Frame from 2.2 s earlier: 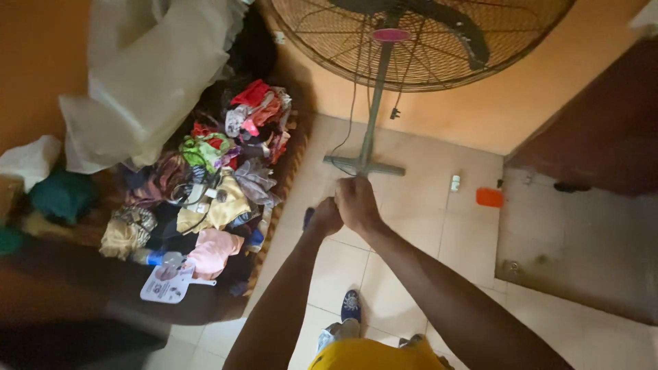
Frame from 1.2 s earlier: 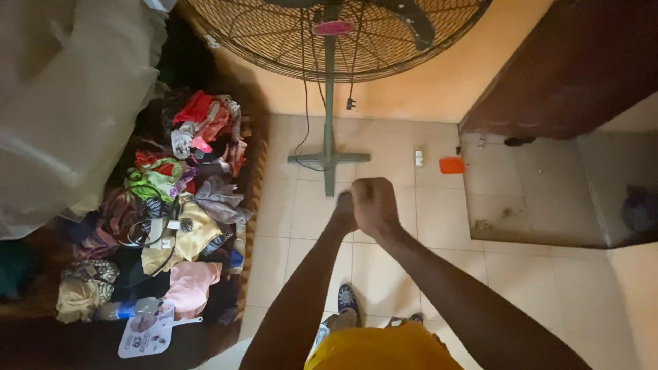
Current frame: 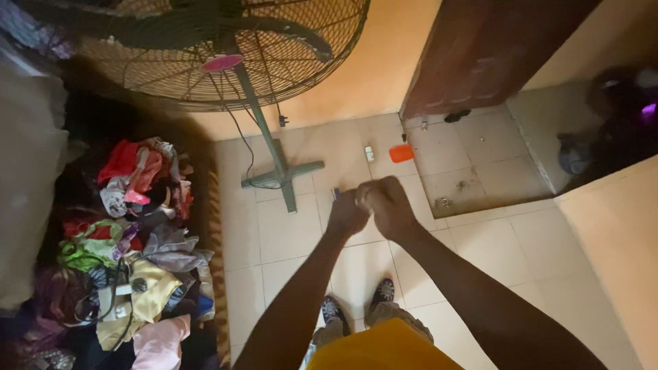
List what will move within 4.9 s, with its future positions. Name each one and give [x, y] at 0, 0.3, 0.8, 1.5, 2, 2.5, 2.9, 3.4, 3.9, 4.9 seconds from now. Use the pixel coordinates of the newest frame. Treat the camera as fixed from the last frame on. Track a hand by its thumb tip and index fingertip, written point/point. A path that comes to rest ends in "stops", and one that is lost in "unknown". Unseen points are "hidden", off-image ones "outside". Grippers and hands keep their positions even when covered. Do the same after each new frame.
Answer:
blue and yellow broom: [335, 193] [322, 185] [319, 182] [316, 178] [341, 174] [367, 169] [385, 165] [372, 218] [438, 152] [452, 174]
left hand: [368, 205]/[368, 194] [353, 183]/[360, 175] [373, 170]/[368, 162] [369, 172]/[365, 172] [398, 160]/[392, 151] [414, 170]/[412, 169] [432, 163]/[432, 160] [419, 188]/[416, 187] [474, 166]/[465, 162] [501, 176]/[492, 172]
right hand: [364, 198]/[371, 208] [375, 160]/[374, 175] [363, 151]/[368, 166] [379, 155]/[380, 171] [391, 135]/[399, 148] [434, 143]/[433, 162] [470, 131]/[471, 147] [454, 144]/[461, 156] [479, 144]/[477, 158] [527, 144]/[529, 163]

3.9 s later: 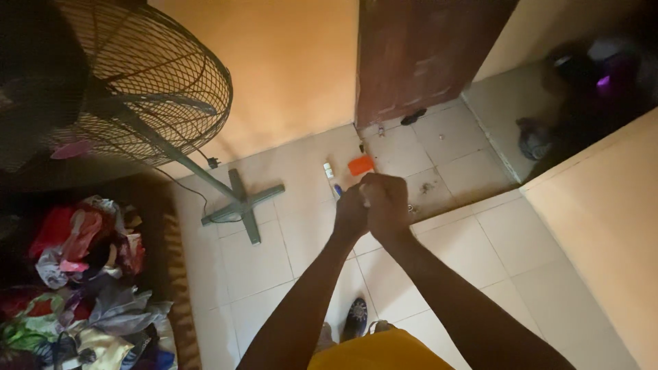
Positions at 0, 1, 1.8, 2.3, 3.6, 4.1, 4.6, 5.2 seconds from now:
blue and yellow broom: [338, 191] [360, 210] [339, 166] [283, 147] [266, 107] [276, 106] [286, 104] [304, 74]
left hand: [384, 198]/[377, 193] [417, 202]/[410, 198] [389, 175]/[385, 178] [347, 158]/[349, 155] [312, 111]/[312, 119] [313, 86]/[320, 86] [336, 110]/[341, 111] [360, 102]/[359, 104]
right hand: [368, 184]/[369, 198] [418, 177]/[425, 195] [385, 149]/[387, 164] [367, 122]/[373, 134] [302, 86]/[306, 99] [313, 51]/[315, 58] [342, 87]/[340, 94] [373, 74]/[369, 78]

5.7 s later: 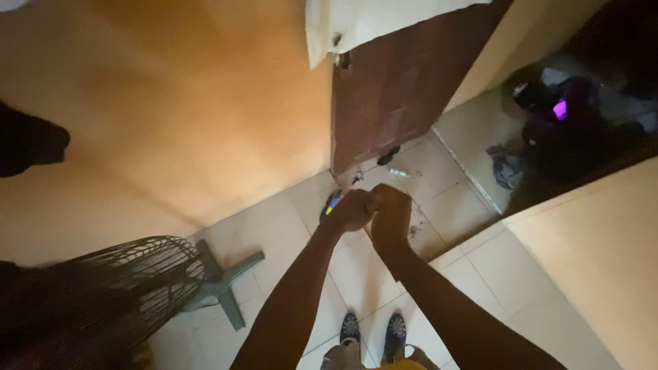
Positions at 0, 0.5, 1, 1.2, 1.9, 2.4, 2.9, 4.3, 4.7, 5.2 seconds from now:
blue and yellow broom: [331, 206] [334, 184] [344, 189] [338, 193] [383, 231] [401, 261] [396, 284] [426, 268] [385, 253] [418, 229]
left hand: [378, 206]/[374, 208] [376, 211]/[377, 211] [403, 212]/[414, 212] [390, 220]/[391, 227] [423, 238]/[422, 238] [480, 263]/[467, 265] [456, 275]/[449, 270] [481, 270]/[469, 270] [454, 258]/[453, 258] [459, 246]/[453, 247]
right hand: [380, 192]/[375, 205] [385, 195]/[383, 209] [434, 205]/[429, 206] [405, 215]/[395, 220] [464, 232]/[459, 245] [486, 244]/[485, 260] [503, 250]/[500, 263] [517, 280]/[510, 288] [534, 259]/[523, 265] [484, 257]/[471, 257]

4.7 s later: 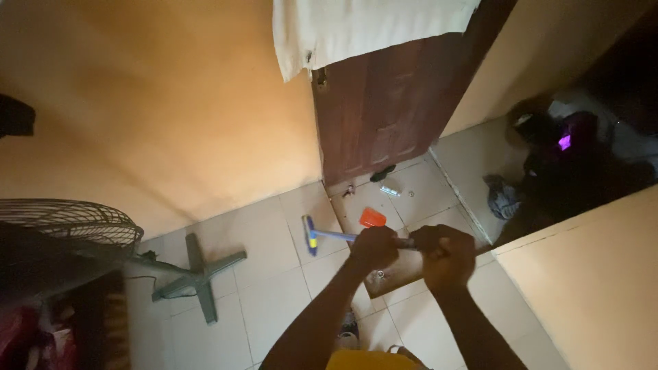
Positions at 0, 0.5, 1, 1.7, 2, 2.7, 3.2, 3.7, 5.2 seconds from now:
blue and yellow broom: [318, 233] [354, 215] [305, 238] [340, 275] outside outside outside outside [280, 293]
orange plastic lid: [372, 218] [370, 216] [366, 238] stops
left hand: [390, 250]/[390, 251] [398, 240]/[392, 241] [378, 249]/[377, 247] [399, 268]/[397, 265] [385, 309]/[381, 308] [434, 354]/[429, 347] [457, 345]/[438, 335] [439, 330]/[435, 321] [329, 283]/[318, 274]
right hand: [443, 241]/[433, 247] [398, 236]/[390, 238] [424, 229]/[430, 240] [449, 238]/[459, 250] [411, 260]/[424, 271] [505, 348]/[513, 358] outside [508, 305]/[519, 319] [309, 279]/[318, 294]

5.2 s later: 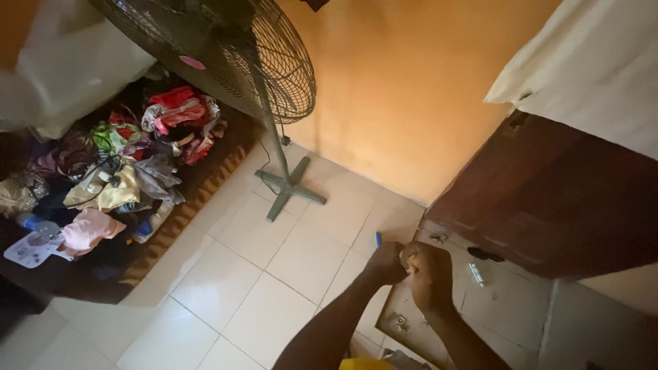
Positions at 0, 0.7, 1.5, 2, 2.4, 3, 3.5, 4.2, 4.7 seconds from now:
blue and yellow broom: [378, 239] [320, 219] [302, 173] [318, 170] [295, 166] [305, 160] [337, 184] [272, 207] [348, 192]
left hand: [410, 270]/[408, 256] [372, 251]/[373, 250] [350, 210]/[351, 208] [370, 194]/[372, 194] [348, 195]/[348, 196] [357, 191]/[356, 192] [369, 218]/[367, 217] [331, 231]/[329, 232] [382, 223]/[376, 224]
right hand: [420, 247]/[414, 263] [401, 238]/[400, 248] [380, 200]/[375, 208] [411, 168]/[410, 179] [369, 170]/[368, 181] [393, 158]/[393, 169] [376, 193]/[373, 205] [367, 193]/[369, 206] [398, 203]/[398, 218]

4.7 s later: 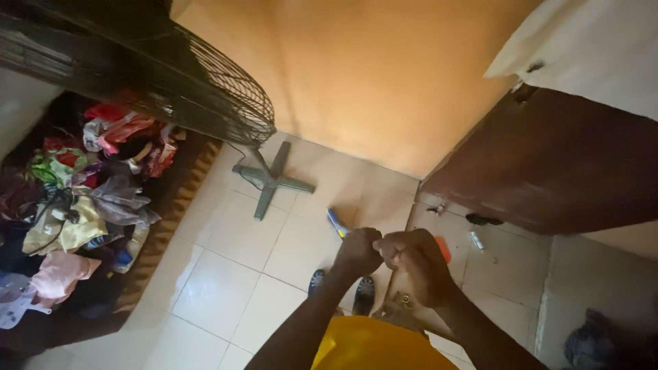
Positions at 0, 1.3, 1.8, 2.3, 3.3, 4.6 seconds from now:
blue and yellow broom: [338, 224] [335, 153] [304, 112] [299, 86] [297, 87] [398, 123]
left hand: [383, 245]/[377, 246] [392, 184]/[394, 182] [348, 141]/[342, 138] [349, 112]/[346, 112] [359, 129]/[348, 134] [430, 192]/[430, 189]
right hand: [402, 250]/[404, 265] [447, 177]/[446, 192] [337, 114]/[333, 132] [356, 79]/[356, 95] [366, 116]/[358, 122] [454, 190]/[446, 190]

